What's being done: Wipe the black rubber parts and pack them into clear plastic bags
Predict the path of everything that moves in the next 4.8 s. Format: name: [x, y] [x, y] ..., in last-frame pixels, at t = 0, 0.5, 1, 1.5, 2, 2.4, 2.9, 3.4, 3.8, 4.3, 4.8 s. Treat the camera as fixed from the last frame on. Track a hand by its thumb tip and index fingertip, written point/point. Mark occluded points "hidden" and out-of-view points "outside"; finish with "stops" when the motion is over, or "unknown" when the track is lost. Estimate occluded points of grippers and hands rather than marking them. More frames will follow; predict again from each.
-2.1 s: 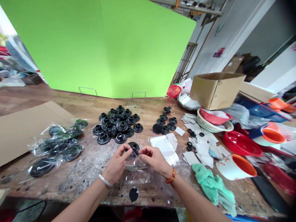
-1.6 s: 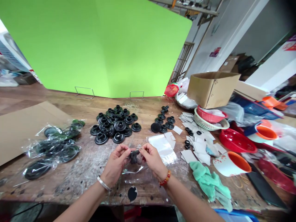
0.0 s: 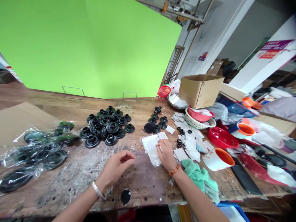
black round rubber part: [111, 140] [111, 140] [111, 140] [111, 140] [111, 140] [109, 142] [113, 146] [120, 159] [125, 164] [122, 161] [116, 182]
clear plastic bag: [154, 150] [153, 155] [133, 180] [123, 177] [115, 178] [104, 179] [110, 167] [122, 168] [126, 172] [121, 175] [112, 182]
left hand: [136, 159]/[136, 158] [151, 155]/[152, 159] [140, 162]/[134, 174] [125, 161]/[121, 163] [105, 161]/[103, 171] [102, 163]/[99, 168] [110, 161]/[113, 162] [120, 152]/[117, 156] [123, 153]/[120, 157] [119, 155]/[119, 154] [110, 163]/[110, 170]
right hand: [158, 146]/[156, 148] [151, 163]/[152, 149] [145, 161]/[140, 151] [125, 165]/[127, 165] [119, 154]/[120, 170] [110, 141]/[106, 142] [116, 141]/[114, 144] [124, 156]/[124, 154] [127, 155]/[130, 159] [125, 157]/[124, 158] [123, 168]/[120, 170]

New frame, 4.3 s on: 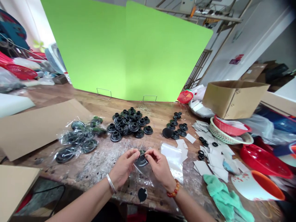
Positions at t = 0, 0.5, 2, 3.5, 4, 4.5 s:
black round rubber part: [141, 159] [135, 177] hidden hidden hidden hidden
clear plastic bag: [142, 171] [134, 176] hidden hidden hidden hidden
pile of black rubber parts: [129, 123] [129, 123] [128, 124] [145, 139] [143, 137] [152, 134]
left hand: [141, 153]/[140, 152] [134, 158]/[132, 164] [118, 106]/[119, 109] [160, 118]/[159, 121] [128, 127]/[128, 125] [143, 128]/[138, 126]
right hand: [146, 155]/[145, 157] [143, 165]/[140, 166] [135, 154]/[135, 138] [159, 120]/[157, 121] [146, 163]/[143, 149] [161, 147]/[157, 147]

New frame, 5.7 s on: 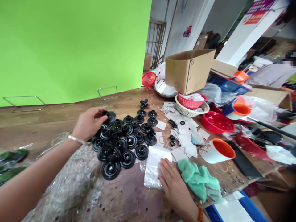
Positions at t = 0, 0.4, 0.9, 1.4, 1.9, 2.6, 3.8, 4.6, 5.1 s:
pile of black rubber parts: [119, 142] [116, 146] [111, 145] stops
stack of clear plastic bags: [157, 166] [159, 172] [158, 180] stops
clear plastic bag: hidden hidden [157, 171] [186, 171] outside outside [129, 207] outside outside
black round rubber part: [142, 152] [142, 152] [142, 152] [142, 152] [142, 152] [142, 152] [139, 154] [126, 194] [122, 198]
left hand: [106, 117]/[106, 112] [115, 153]/[115, 141] [143, 209]/[147, 195] [153, 213]/[159, 192] [137, 205]/[136, 198] [115, 196]/[116, 201] [121, 200]/[124, 199] [120, 195]/[117, 196] [113, 194]/[110, 198]
right hand: [160, 177]/[158, 164] [165, 164]/[163, 164] [161, 166]/[162, 160] [186, 166]/[180, 162] [142, 200]/[143, 204] [125, 202]/[132, 219] [144, 154]/[136, 152] [129, 182]/[128, 189] [132, 184]/[130, 190]

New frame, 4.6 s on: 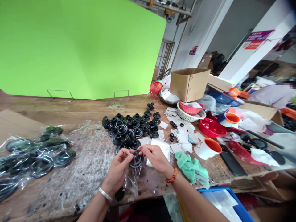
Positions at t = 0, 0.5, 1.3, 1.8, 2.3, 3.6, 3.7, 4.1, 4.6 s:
clear plastic bag: [133, 175] [135, 171] [127, 166] [86, 133] [61, 131] [60, 137] stops
black round rubber part: [136, 160] [133, 162] [123, 167] [88, 134] [59, 131] [61, 137] stops
clear plastic bag: hidden hidden hidden hidden [156, 154] [141, 181] [138, 180] [132, 183] [119, 162]
left hand: [134, 155]/[131, 157] [130, 154]/[126, 158] [128, 159]/[124, 162] [82, 125]/[77, 129] [66, 127]/[60, 127] [135, 155]/[136, 162] [134, 155]/[134, 158] [129, 154]/[127, 162] [113, 158]/[113, 161]
right hand: [140, 149]/[138, 155] [141, 154]/[139, 157] [138, 158]/[133, 162] [157, 148]/[154, 148] [159, 150]/[160, 154] [136, 160]/[135, 160] [133, 162]/[132, 160] [138, 162]/[141, 163] [127, 141]/[130, 140]

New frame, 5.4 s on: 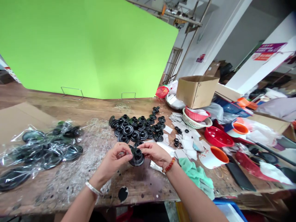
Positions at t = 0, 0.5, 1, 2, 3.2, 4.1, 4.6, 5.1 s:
clear plastic bag: [136, 166] [136, 166] [133, 168] [85, 135] [76, 134] stops
black round rubber part: [136, 157] [136, 160] [135, 157] [86, 134] [77, 135] stops
clear plastic bag: hidden hidden hidden hidden [161, 158] [162, 159] [162, 157] [181, 146]
left hand: [132, 155]/[131, 156] [134, 151]/[132, 152] [132, 152]/[131, 153] [83, 131]/[80, 133] [155, 181]/[161, 173] stops
right hand: [139, 151]/[138, 150] [140, 151]/[137, 151] [141, 154]/[140, 157] [151, 146]/[150, 147] [166, 154]/[165, 153] [167, 153]/[166, 154] [168, 148]/[169, 156] [184, 141]/[182, 141]

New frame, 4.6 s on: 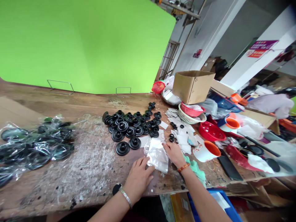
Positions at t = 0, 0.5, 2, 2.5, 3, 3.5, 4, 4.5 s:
clear plastic bag: [157, 153] [176, 141] [131, 184] [134, 180] [131, 173] [133, 176] [133, 182] [133, 178]
black round rubber part: [135, 143] [135, 143] [135, 143] [135, 143] [140, 136] [137, 159] [134, 158] [133, 159]
left hand: [151, 177]/[155, 169] [150, 178]/[156, 170] [129, 152]/[133, 163] [132, 156]/[130, 161] [133, 159]/[132, 161] [136, 154]/[133, 156] [131, 151]/[129, 154] [131, 151]/[128, 153]
right hand: [163, 144]/[164, 152] [179, 137]/[177, 137] [140, 153]/[142, 162] [141, 148]/[141, 159] [142, 136]/[140, 131] [137, 152]/[135, 153] [136, 154]/[135, 149] [135, 159]/[137, 148]

